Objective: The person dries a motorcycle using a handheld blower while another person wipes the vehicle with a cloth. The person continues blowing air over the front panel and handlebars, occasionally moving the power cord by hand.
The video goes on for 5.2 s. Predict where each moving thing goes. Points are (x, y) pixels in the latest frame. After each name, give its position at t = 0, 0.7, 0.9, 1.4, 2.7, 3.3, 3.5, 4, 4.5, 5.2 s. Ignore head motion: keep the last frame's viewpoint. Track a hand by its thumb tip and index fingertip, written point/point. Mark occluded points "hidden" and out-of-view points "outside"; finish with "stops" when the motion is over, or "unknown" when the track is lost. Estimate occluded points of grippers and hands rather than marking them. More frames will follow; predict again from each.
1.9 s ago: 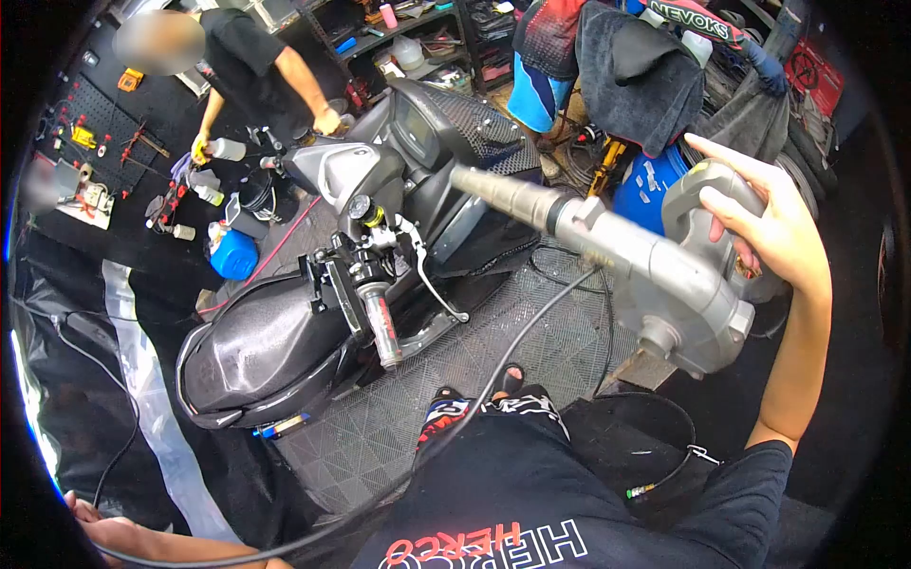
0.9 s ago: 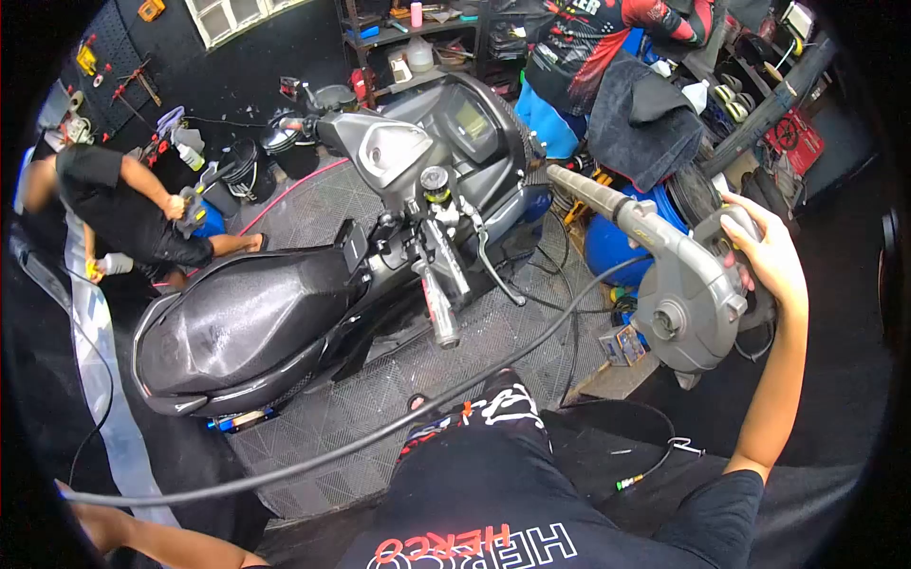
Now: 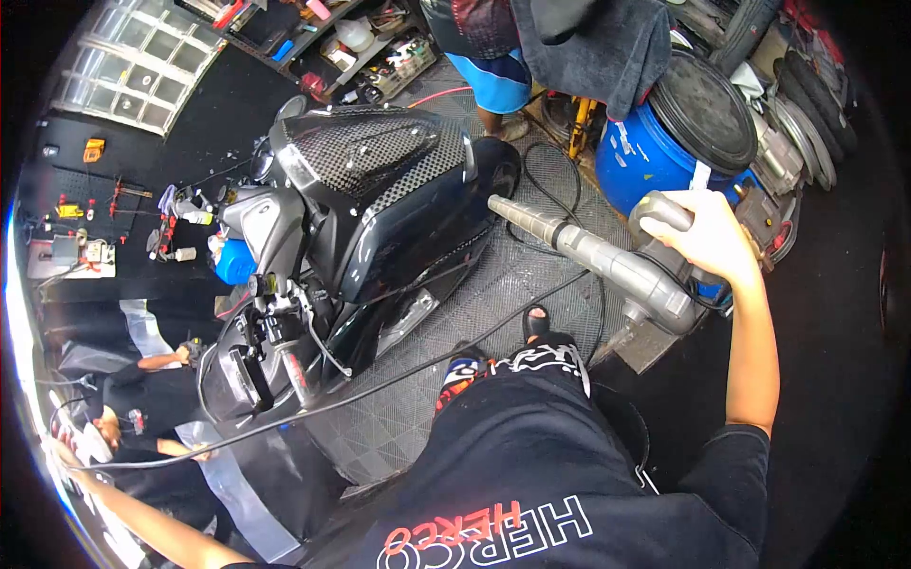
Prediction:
grey handheld blower: (641, 277) (599, 169) (584, 117) (602, 64) (513, 15) (511, 13) outside outside outside (571, 33)
black power cord: (335, 404) (319, 333) (331, 370) (362, 396) (190, 322) (263, 374) (374, 314) (261, 258) (463, 459) (330, 349)
left hand: (56, 413)/(56, 414) (37, 338)/(36, 338) (37, 339)/(35, 338) unknown
right hand: (651, 228)/(653, 210) (616, 119)/(600, 80) (606, 71)/(593, 39) (604, 37)/(584, 17) outside outside outside outside outside outside

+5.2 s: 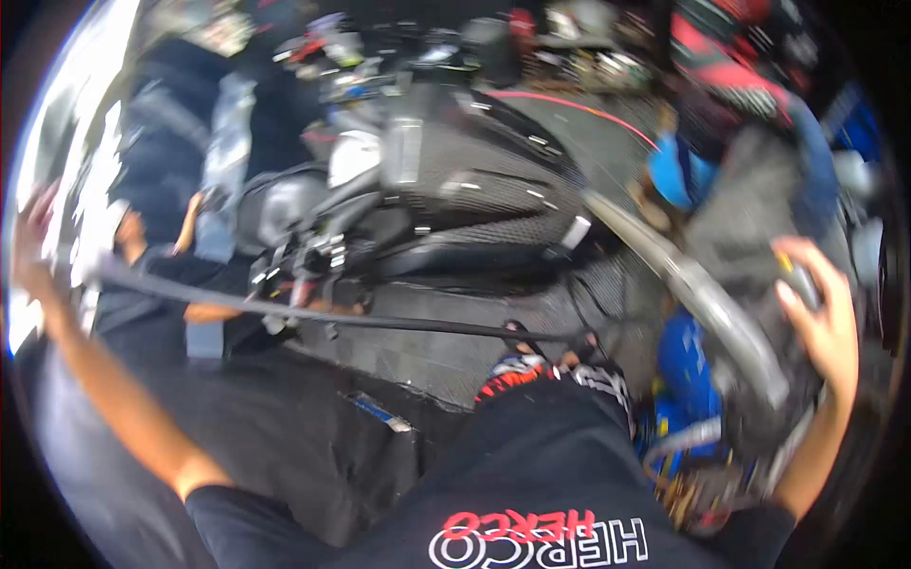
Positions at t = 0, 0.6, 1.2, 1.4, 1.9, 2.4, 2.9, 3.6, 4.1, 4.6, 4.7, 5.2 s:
grey handheld blower: (712, 306) (719, 321) (675, 335) (649, 365) (558, 407) (492, 432) (455, 436) (399, 443) (406, 440) (480, 462) (455, 464) (399, 444)
black power cord: (327, 319) (354, 293) (311, 314) (278, 453) (320, 465) (299, 409) (310, 392) (305, 422) (298, 409) (285, 443) (285, 455) (267, 453)
right hand: (782, 298)/(782, 258) (744, 295)/(747, 254) (707, 315)/(705, 260) (686, 342)/(681, 284) (610, 397)/(617, 335) (528, 437)/(552, 409) (473, 454)/(490, 439) (400, 448)/(412, 437) (407, 444)/(424, 435) (498, 488)/(520, 481) (473, 488)/(493, 476) (412, 459)/(430, 441)

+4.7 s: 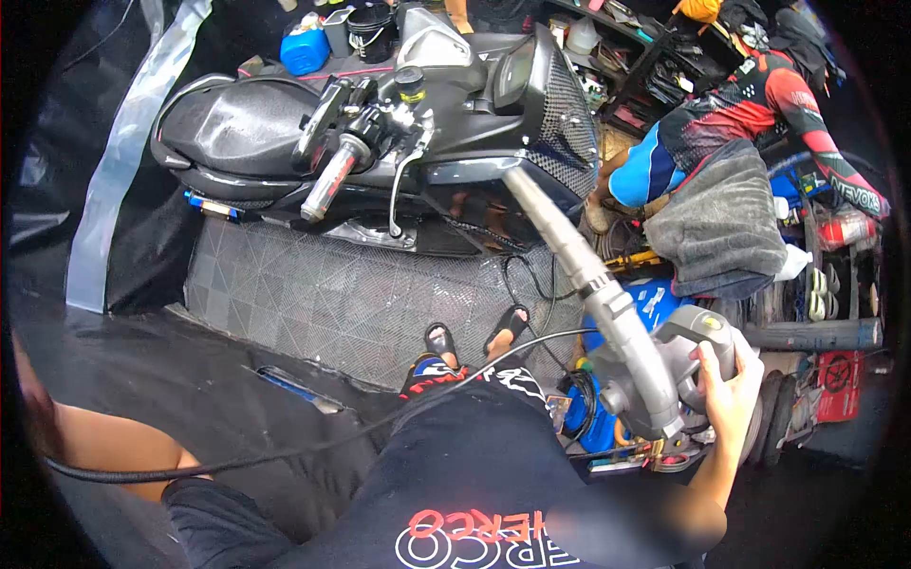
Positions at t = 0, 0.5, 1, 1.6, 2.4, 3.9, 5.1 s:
grey handheld blower: (641, 356) (590, 348) (604, 326) (621, 283) (610, 216) (628, 219) (535, 302)
black power cord: (313, 447) (284, 450) (278, 441) (258, 429) (207, 379) (255, 424) (244, 455)
right hand: (700, 347)/(706, 332) (657, 336)/(669, 309) (664, 301)/(673, 278) (684, 246)/(686, 236) (652, 163)/(656, 129) (682, 111)/(672, 68) (609, 217)/(593, 143)

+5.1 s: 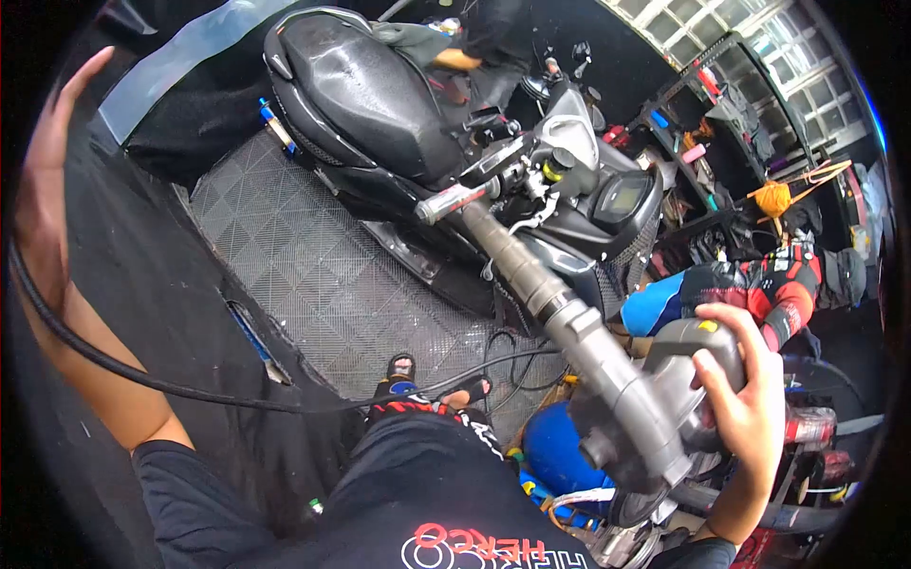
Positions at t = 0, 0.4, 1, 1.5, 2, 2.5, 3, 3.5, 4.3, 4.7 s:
grey handheld blower: (626, 391) (612, 417) (640, 450) (657, 413) (653, 411) (644, 411) (629, 409) (597, 412) (561, 413) (573, 407)
black power cord: (242, 403) (222, 394) (232, 394) (245, 390) (246, 377) (275, 358) (417, 294) (444, 257) (502, 282) (489, 261)
right hand: (697, 359)/(708, 315) (691, 398)/(705, 346) (748, 446)/(765, 391) (754, 412)/(768, 362) (748, 414)/(762, 366) (718, 406)/(729, 362) (704, 379)/(713, 331) (669, 424)/(694, 378) (602, 440)/(592, 410) (633, 471)/(616, 405)

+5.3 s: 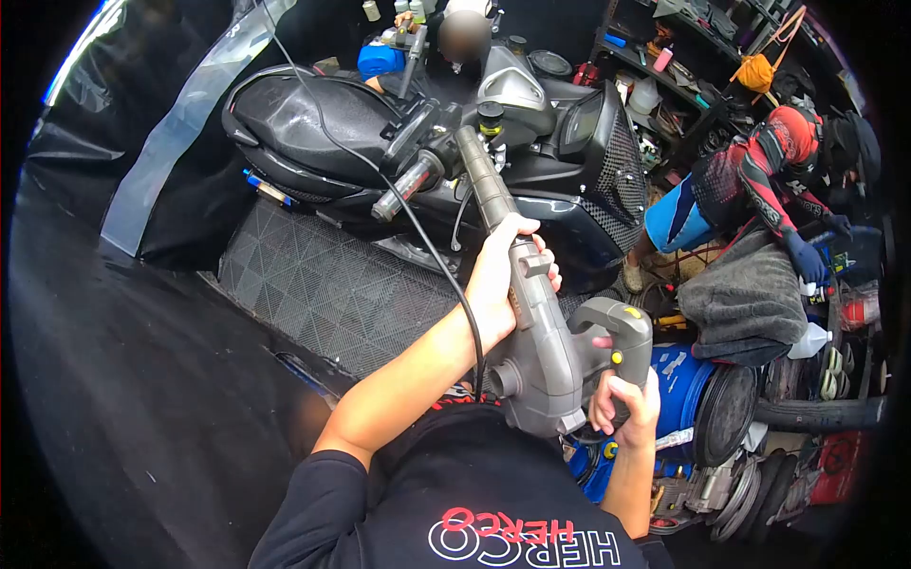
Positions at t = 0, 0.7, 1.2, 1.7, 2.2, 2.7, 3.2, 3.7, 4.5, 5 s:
grey handheld blower: (548, 344) (549, 344) (558, 354) (566, 345) (577, 358) (573, 357) (580, 350) (579, 335) (577, 324) (592, 343)
black power cord: (420, 230) (411, 225) (401, 239) (401, 228) (364, 247) (358, 244) (368, 241) (372, 223) (384, 213) (364, 235)
left hand: (534, 221)/(536, 242) (534, 222)/(538, 244) (539, 244)/(546, 270) (540, 232)/(554, 260) (543, 273)/(565, 298) (531, 276)/(552, 298) (545, 267)/(556, 287) (546, 242)/(560, 266) (549, 221)/(565, 248) (555, 261)/(558, 282)
right hand: (615, 379)/(600, 340) (616, 379)/(596, 362) (629, 392)/(608, 373) (642, 382)/(619, 363) (663, 392)/(641, 360) (655, 389)/(634, 357) (660, 384)/(639, 352) (658, 374)/(633, 343) (657, 365)/(631, 333) (673, 378)/(650, 344)

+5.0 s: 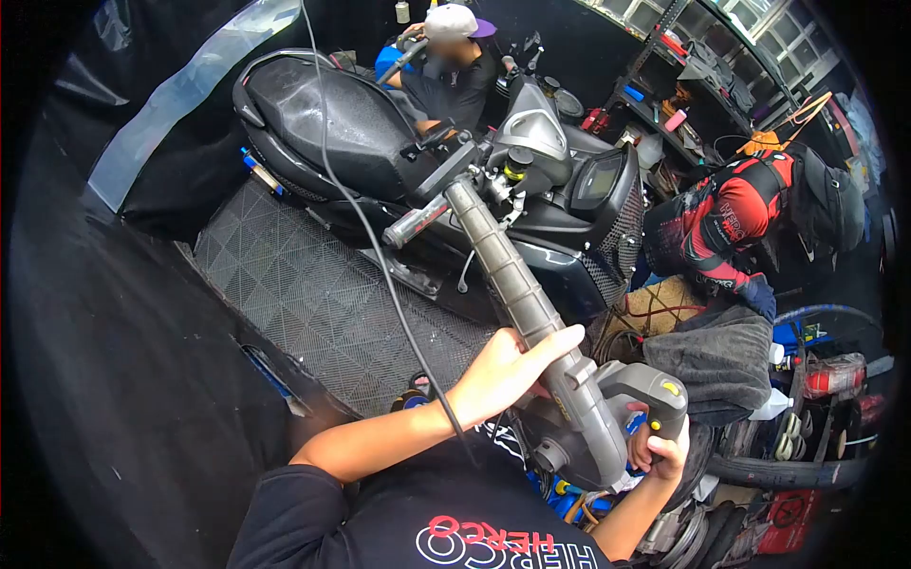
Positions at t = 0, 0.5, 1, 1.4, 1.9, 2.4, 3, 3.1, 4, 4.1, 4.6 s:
grey handheld blower: (587, 405) (582, 414) (624, 416) (625, 419) (608, 420) (596, 405) (604, 388) (607, 377) (619, 354) (634, 369) (686, 337)
black power cord: (384, 270) (381, 271) (371, 283) (360, 286) (352, 284) (369, 272) (401, 252) (404, 246) (415, 249) (406, 252) (303, 357)
left hand: (573, 333)/(567, 348) (561, 340)/(555, 353) (584, 337)/(598, 358) (569, 347)/(587, 355) (549, 346)/(570, 355) (551, 333)/(562, 354) (581, 304)/(583, 331) (585, 293)/(590, 320) (583, 261)/(591, 290) (585, 285)/(588, 314) (396, 261)/(418, 284)
right hand: (652, 442)/(633, 407) (651, 446)/(629, 410) (719, 445)/(707, 412) (728, 448)/(719, 419) (709, 447)/(700, 409) (675, 425)/(660, 401) (677, 408)/(658, 407) (684, 401)/(665, 400) (697, 359)/(673, 355) (719, 372)/(695, 362) (767, 322)/(752, 334)

